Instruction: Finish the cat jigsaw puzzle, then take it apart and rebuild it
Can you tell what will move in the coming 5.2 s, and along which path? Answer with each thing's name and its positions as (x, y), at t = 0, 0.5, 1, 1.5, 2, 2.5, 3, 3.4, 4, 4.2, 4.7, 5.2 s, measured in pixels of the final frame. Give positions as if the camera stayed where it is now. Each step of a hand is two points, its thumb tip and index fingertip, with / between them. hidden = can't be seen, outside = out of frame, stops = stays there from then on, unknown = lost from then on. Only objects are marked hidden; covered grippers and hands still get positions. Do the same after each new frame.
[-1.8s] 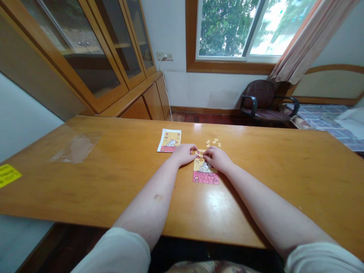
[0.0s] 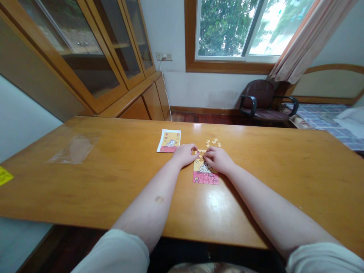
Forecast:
yellow puzzle piece: hidden hidden hidden (217, 147) (217, 148) (217, 148) (217, 149) (203, 153) (202, 153) (201, 158) stops
right hand: (204, 157)/(203, 159) (205, 157)/(203, 156) (217, 148)/(213, 148) (218, 148)/(217, 149) (217, 149)/(218, 148) (218, 148)/(218, 147) (220, 150)/(220, 150) (205, 153)/(203, 150) (203, 154)/(201, 151) (203, 159)/(203, 161) (203, 160)/(200, 158) (202, 160)/(200, 158)

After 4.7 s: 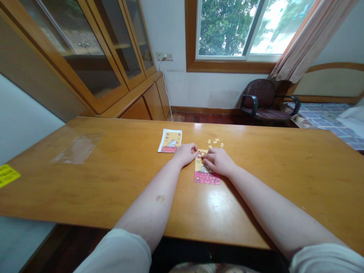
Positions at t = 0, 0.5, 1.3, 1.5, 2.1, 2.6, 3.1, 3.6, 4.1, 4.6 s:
yellow puzzle piece: (210, 146) (210, 146) (210, 146) (210, 146) (214, 147) (217, 147) (220, 148) (219, 148) (201, 162) (204, 168)
right hand: (204, 160)/(201, 158) (203, 160)/(201, 158) (202, 160)/(201, 157) (203, 158)/(202, 156) (208, 151)/(208, 148) (220, 148)/(216, 149) (221, 148)/(220, 150) (222, 149)/(221, 149) (203, 169)/(201, 166) (205, 174)/(209, 176)

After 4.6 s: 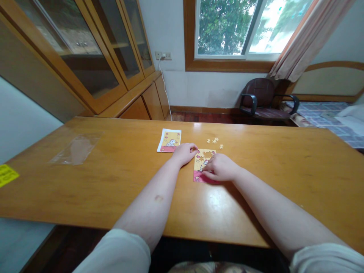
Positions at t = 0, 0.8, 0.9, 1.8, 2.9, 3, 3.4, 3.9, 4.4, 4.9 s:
yellow puzzle piece: (203, 168) (203, 162) (203, 162) (202, 159) (201, 159) (201, 159) hidden hidden hidden hidden
right hand: (204, 173)/(208, 176) (204, 164)/(205, 165) (205, 165)/(205, 165) (205, 165)/(204, 162) (203, 166)/(202, 162) (203, 166)/(202, 162) (211, 150)/(210, 149) (215, 147)/(214, 143) (217, 146)/(217, 146) (219, 145)/(221, 148)

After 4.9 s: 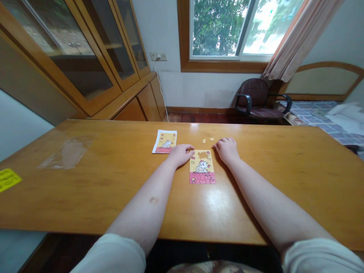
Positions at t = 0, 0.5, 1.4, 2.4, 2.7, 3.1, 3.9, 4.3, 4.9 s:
yellow puzzle piece: (213, 147) (199, 160) (200, 164) (201, 156) (200, 155) stops
right hand: (215, 145)/(216, 148) (199, 163)/(201, 163) (201, 170)/(201, 168) (203, 156)/(205, 153) (202, 156)/(204, 155) stops

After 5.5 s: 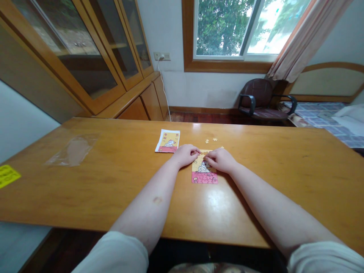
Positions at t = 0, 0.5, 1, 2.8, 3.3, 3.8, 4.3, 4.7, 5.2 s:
yellow puzzle piece: (222, 148) (222, 148) (222, 148) (204, 159) (203, 156) (206, 155) (205, 155) hidden hidden
right hand: (206, 159)/(206, 161) (206, 157)/(207, 161) (224, 146)/(226, 149) (206, 161)/(207, 164) (204, 161)/(203, 157) (206, 156)/(206, 155) (205, 157)/(205, 155) (208, 151)/(209, 140) (211, 147)/(208, 144)

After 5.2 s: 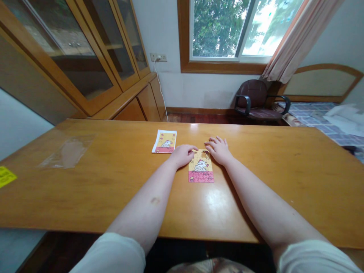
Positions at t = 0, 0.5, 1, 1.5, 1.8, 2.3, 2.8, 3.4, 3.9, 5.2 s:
yellow puzzle piece: (205, 143) (210, 147) (212, 149) (205, 155) (204, 157) (205, 157) (205, 156) (206, 156) hidden hidden
yellow puzzle piece: (211, 139) (211, 139) (211, 139) (211, 139) (211, 139) (211, 139) (211, 139) (211, 139) (211, 139) (213, 148)
left hand: (193, 153)/(198, 151) (196, 155)/(200, 153) (196, 158)/(196, 151) (195, 156)/(194, 151) (194, 156)/(194, 150) (195, 156)/(194, 150) (195, 156)/(196, 150) (199, 160)/(202, 157) (200, 159)/(203, 152) (196, 154)/(198, 150)
right hand: (207, 147)/(205, 144) (215, 149)/(209, 147) (213, 150)/(214, 150) (207, 155)/(207, 155) (205, 158)/(206, 159) (206, 158)/(209, 163) (206, 157)/(208, 161) (208, 155)/(211, 161) (209, 148)/(209, 140) (213, 149)/(214, 149)

